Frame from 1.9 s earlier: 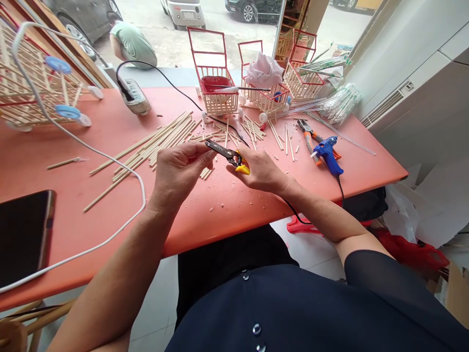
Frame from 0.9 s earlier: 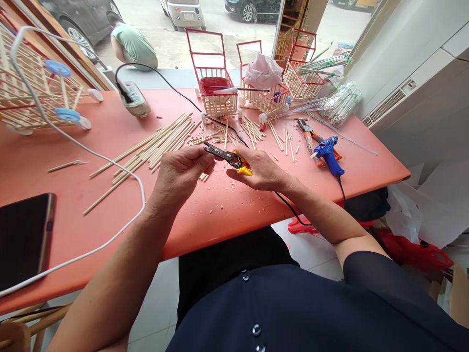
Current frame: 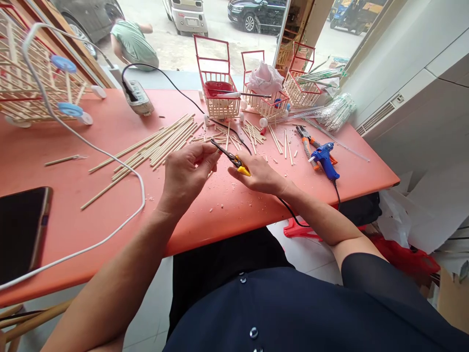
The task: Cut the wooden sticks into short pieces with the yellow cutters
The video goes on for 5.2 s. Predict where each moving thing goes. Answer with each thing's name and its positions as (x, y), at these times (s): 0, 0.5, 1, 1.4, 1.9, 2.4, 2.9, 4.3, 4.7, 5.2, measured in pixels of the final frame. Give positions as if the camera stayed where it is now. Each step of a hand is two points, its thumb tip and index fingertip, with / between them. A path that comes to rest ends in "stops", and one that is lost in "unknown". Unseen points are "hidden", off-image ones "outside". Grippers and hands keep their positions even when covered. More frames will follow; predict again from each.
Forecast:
yellow-handled cutters: (234, 160) (237, 160) (237, 160) (236, 157) (236, 158) (237, 161) (234, 154) (225, 149) (223, 150) (220, 150)
short wooden stick: (218, 151) (220, 149) (220, 150) (219, 151) (219, 153) (220, 154) (218, 141) (210, 140) (207, 143) (204, 141)
left hand: (219, 155)/(219, 160) (225, 152)/(220, 164) (227, 154)/(225, 160) (225, 156)/(223, 161) (226, 158)/(221, 164) (220, 156)/(225, 163) (215, 144)/(216, 157) (207, 141)/(210, 151) (205, 145)/(208, 154) (210, 143)/(205, 154)
right hand: (220, 170)/(237, 169) (222, 171)/(234, 172) (223, 171)/(234, 168) (223, 171)/(241, 163) (224, 173)/(241, 163) (227, 169)/(240, 167) (216, 158)/(229, 164) (209, 156)/(226, 162) (206, 157)/(224, 165) (201, 156)/(217, 162)

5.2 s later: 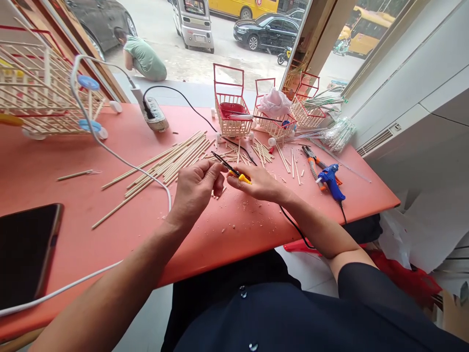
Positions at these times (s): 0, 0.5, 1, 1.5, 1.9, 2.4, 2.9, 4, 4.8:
left hand: (226, 166)/(221, 177) (227, 167)/(222, 177) (227, 166)/(224, 173) (222, 168)/(226, 176) (222, 169)/(223, 182) (225, 170)/(226, 181) (231, 167)/(223, 178) (235, 161)/(225, 178) (234, 161)/(224, 175)
right hand: (218, 180)/(229, 182) (220, 181)/(238, 183) (222, 179)/(236, 182) (221, 179)/(234, 184) (221, 180)/(235, 183) (225, 182)/(244, 182) (222, 180)/(229, 184) (222, 180)/(239, 185) (221, 181)/(238, 183)

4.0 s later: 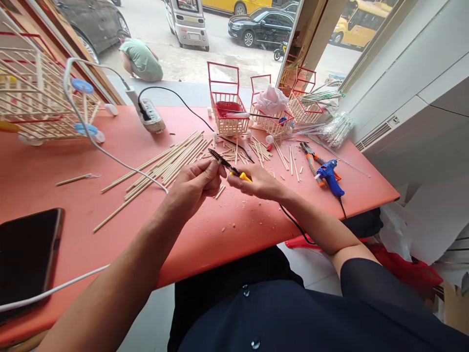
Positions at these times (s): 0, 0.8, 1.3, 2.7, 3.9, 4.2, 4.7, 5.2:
yellow-handled cutters: (234, 171) (234, 170) (234, 171) (235, 170) (234, 169) (234, 168) (235, 171) (246, 152)
left hand: (231, 160)/(223, 178) (230, 160)/(222, 174) (230, 164)/(222, 176) (223, 160)/(213, 173) (224, 161)/(213, 174) (226, 163)/(211, 175) (225, 164)/(217, 176) (220, 159)/(211, 169)
right hand: (220, 179)/(237, 184) (219, 180)/(237, 181) (220, 181)/(236, 181) (221, 180)/(237, 181) (222, 180)/(240, 174) (221, 179)/(238, 172) (220, 184)/(245, 179) (235, 154)/(240, 167)

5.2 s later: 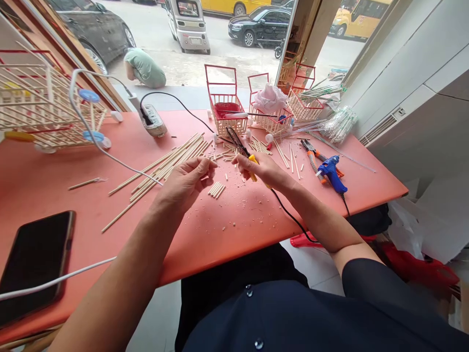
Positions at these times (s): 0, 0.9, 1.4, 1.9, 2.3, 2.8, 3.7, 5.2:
yellow-handled cutters: (243, 152) (244, 152) (251, 143) (251, 143) (248, 145) (248, 147) (246, 147) (244, 149)
short wooden stick: (210, 161) (209, 187) hidden hidden hidden hidden hidden hidden
left hand: (217, 159)/(210, 170) (206, 181)/(213, 184) (174, 169)/(183, 166) (187, 168)/(191, 171) (190, 169)/(192, 172) (207, 186)/(206, 187) (203, 187)/(215, 179) (208, 182)/(210, 183)
right hand: (232, 154)/(239, 167) (230, 152)/(237, 166) (242, 136)/(235, 156) (244, 136)/(233, 155) (238, 143)/(235, 160) (236, 145)/(237, 160) (232, 148)/(239, 162) (231, 151)/(234, 163)

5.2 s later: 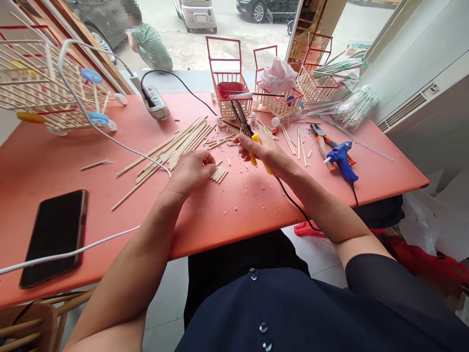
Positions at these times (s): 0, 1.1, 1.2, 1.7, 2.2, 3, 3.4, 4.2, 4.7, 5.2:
yellow-handled cutters: (248, 131) (236, 153) (234, 154) (232, 154) (239, 154) (238, 155) (238, 156) (237, 156) (240, 154) (241, 158)
short wooden stick: (218, 164) (208, 150) (210, 149) (211, 149) (211, 171) (207, 151) (206, 148) (216, 149) (217, 149) (220, 156)
left hand: (212, 167)/(214, 169) (215, 150)/(208, 151) (216, 152)/(209, 153) (217, 150)/(211, 148) (211, 172)/(209, 175) (215, 156)/(209, 153) (214, 149)/(206, 151) (222, 151)/(217, 155) (224, 153)/(219, 152) (229, 161)/(222, 156)
right hand: (233, 132)/(237, 147) (220, 164)/(241, 161) (219, 165)/(241, 161) (218, 166)/(240, 163) (222, 162)/(246, 163) (222, 162)/(246, 164) (220, 162)/(247, 165) (214, 159)/(244, 166) (221, 162)/(246, 167) (226, 169)/(247, 171)

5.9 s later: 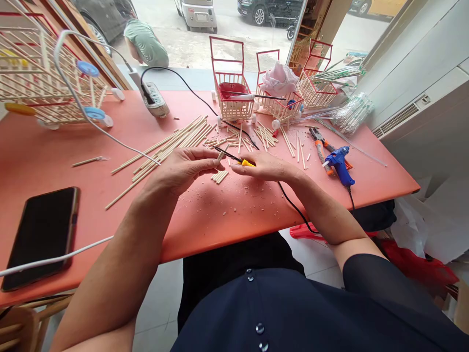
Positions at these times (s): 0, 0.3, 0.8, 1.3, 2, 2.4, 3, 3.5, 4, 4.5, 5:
short wooden stick: (221, 156) (221, 158) (221, 158) (221, 158) (222, 158) (220, 156) (217, 152) (214, 168) (221, 152) stops
left hand: (229, 164)/(222, 157) (228, 165)/(223, 160) (228, 165)/(224, 160) (230, 165)/(225, 160) (231, 166)/(224, 161) (228, 162)/(220, 158) (225, 161)/(219, 155) (215, 172)/(214, 174) (231, 154)/(222, 155) (221, 153)/(224, 160) (221, 153)/(223, 158)

